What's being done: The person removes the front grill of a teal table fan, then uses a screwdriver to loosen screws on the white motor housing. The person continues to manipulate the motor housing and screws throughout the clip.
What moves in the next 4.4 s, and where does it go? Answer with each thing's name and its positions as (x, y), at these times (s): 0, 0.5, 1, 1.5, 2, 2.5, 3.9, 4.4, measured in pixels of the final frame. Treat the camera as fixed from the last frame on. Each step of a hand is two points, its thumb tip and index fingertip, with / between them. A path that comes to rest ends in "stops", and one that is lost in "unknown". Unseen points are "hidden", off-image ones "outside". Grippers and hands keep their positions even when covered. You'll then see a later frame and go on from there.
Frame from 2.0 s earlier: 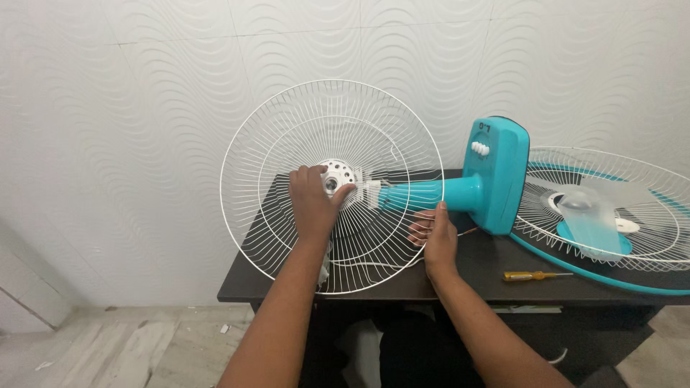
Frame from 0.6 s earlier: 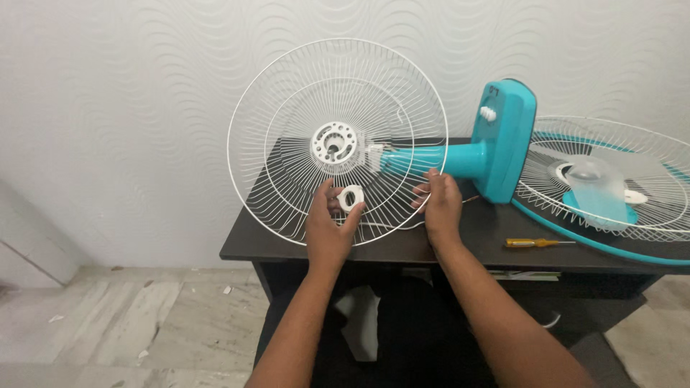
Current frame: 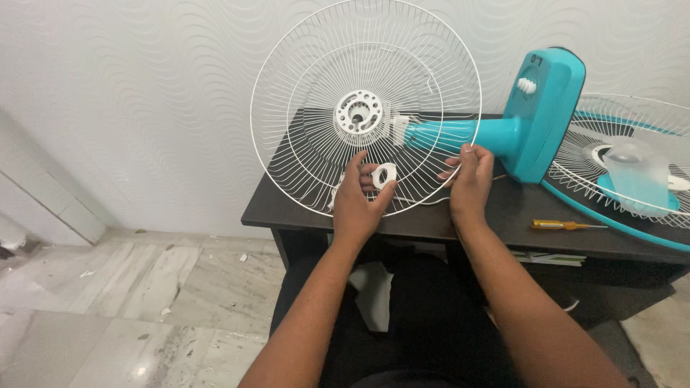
white plastic ring nut: (384, 176) (389, 182) (392, 182) (628, 148) (622, 189) (629, 191) stops
left hand: (395, 185)/(364, 152) (393, 189)/(371, 157) (388, 191)/(366, 167) (407, 211)/(396, 197) (405, 204)/(400, 200) (397, 205)/(390, 205) (274, 172)/(240, 172) (278, 172)/(279, 164)
right hand: (468, 148)/(464, 150) (394, 200)/(397, 167) (397, 190)/(403, 177) (633, 150)/(651, 145) (633, 165)/(650, 164) outside (463, 145)/(513, 131) (445, 182)/(436, 176)

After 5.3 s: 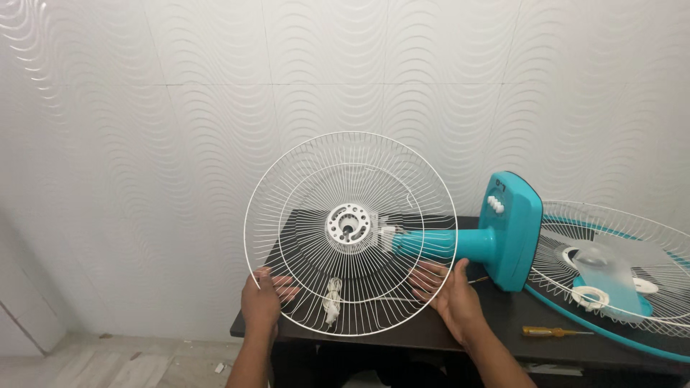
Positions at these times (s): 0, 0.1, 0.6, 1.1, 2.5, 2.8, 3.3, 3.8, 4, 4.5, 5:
white wire fan grill with perforated hub: (348, 224) (348, 225) (347, 225) (351, 232) (355, 254) (357, 252) (382, 220) (403, 200) (426, 197) (487, 180) (628, 231)
teal fan body with white motor: (439, 244) (439, 244) (428, 229) (423, 227) (417, 233) (419, 233) stops
bundled white power cord with plug: (332, 301) (332, 301) (332, 301) (332, 301) (332, 301) (332, 301) (367, 326) (337, 290) (345, 290) (345, 305) (350, 319)
left hand: (265, 273)/(273, 269) (264, 273)/(272, 269) (263, 274)/(270, 269) (270, 284)/(269, 272) (264, 333)/(289, 312) (338, 359)/(306, 309) (358, 330)/(354, 306) (330, 305)/(331, 288) (331, 302)/(337, 287) (327, 317)/(339, 301) (328, 318)/(339, 307)
right hand: (462, 257)/(421, 262) (447, 255)/(427, 253) (440, 251)/(424, 236) (433, 246)/(421, 236) (465, 251)/(425, 234) (468, 252)/(428, 233) (490, 258)/(452, 228) (495, 263)/(478, 231) (520, 269)/(508, 233) (608, 282)/(584, 243) outside

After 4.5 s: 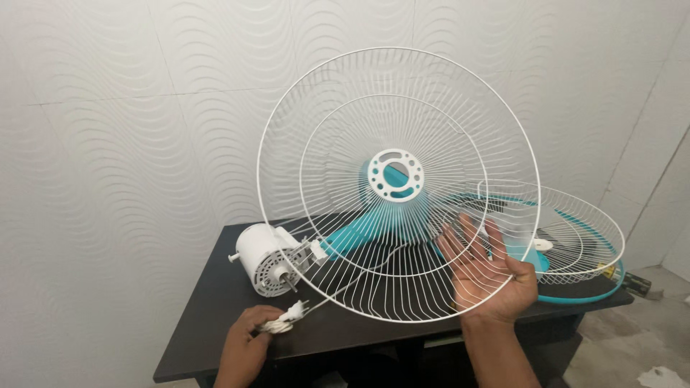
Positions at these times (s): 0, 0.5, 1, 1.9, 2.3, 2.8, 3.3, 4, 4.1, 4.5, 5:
white wire fan grill with perforated hub: (396, 176) (519, 204) (520, 220) (496, 230) stops
yellow-handled screwdriver: (473, 304) (473, 304) (473, 304) (457, 311) (349, 312) (293, 276) (296, 280) (298, 282) (296, 284) stops
bundled white power cord with plug: (281, 321) (289, 335) (293, 331) (287, 334) stops
left hand: (266, 337)/(278, 317) (267, 338)/(279, 324) (281, 323)/(279, 318) (251, 267)/(212, 265) (270, 263)/(233, 250) (250, 256)/(230, 250) (257, 258)/(232, 255) (267, 264)/(233, 255) stops
right hand: (505, 254)/(486, 220) (603, 263)/(600, 262) (585, 246)/(619, 269) (438, 309)/(462, 306) (377, 317)/(365, 299) (308, 278)/(298, 272) (312, 277)/(297, 276) (310, 282)/(301, 279) (305, 283)/(298, 280) stops

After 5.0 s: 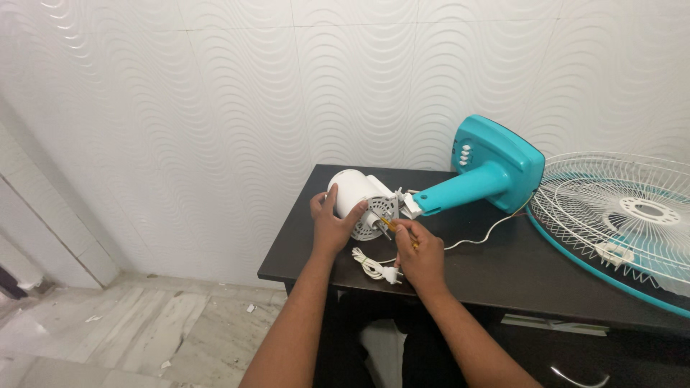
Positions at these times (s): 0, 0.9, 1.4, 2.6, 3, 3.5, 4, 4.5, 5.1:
left hand: (366, 205)/(333, 188) (366, 206)/(335, 188) (365, 205)/(334, 189) (366, 206)/(334, 190) (365, 206)/(333, 188) (364, 207)/(332, 187) (366, 216)/(366, 206) stops
right hand: (398, 227)/(391, 223) (387, 230)/(387, 218) (388, 233)/(389, 223) (390, 227)/(393, 228) (390, 226)/(391, 226) (388, 231)/(388, 222) (385, 232)/(389, 218) (381, 235)/(382, 223) (392, 225)/(394, 228)

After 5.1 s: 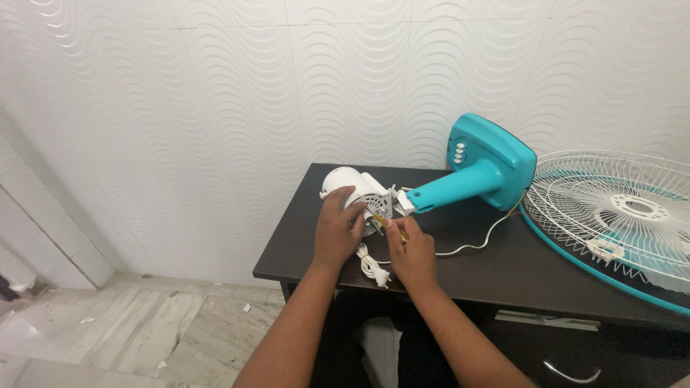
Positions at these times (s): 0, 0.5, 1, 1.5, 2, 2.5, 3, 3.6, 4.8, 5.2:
yellow-handled screwdriver: (383, 221) (384, 223) (384, 223) (382, 224) (383, 228) (398, 224) (391, 219) (387, 221) (382, 220) (380, 220)
right hand: (387, 222)/(389, 226) (383, 226)/(386, 222) (381, 225)/(383, 214) (380, 230)/(381, 219) (379, 234)/(379, 222) (393, 223)/(395, 218) (384, 221)/(389, 209) (383, 225)/(386, 216) stops

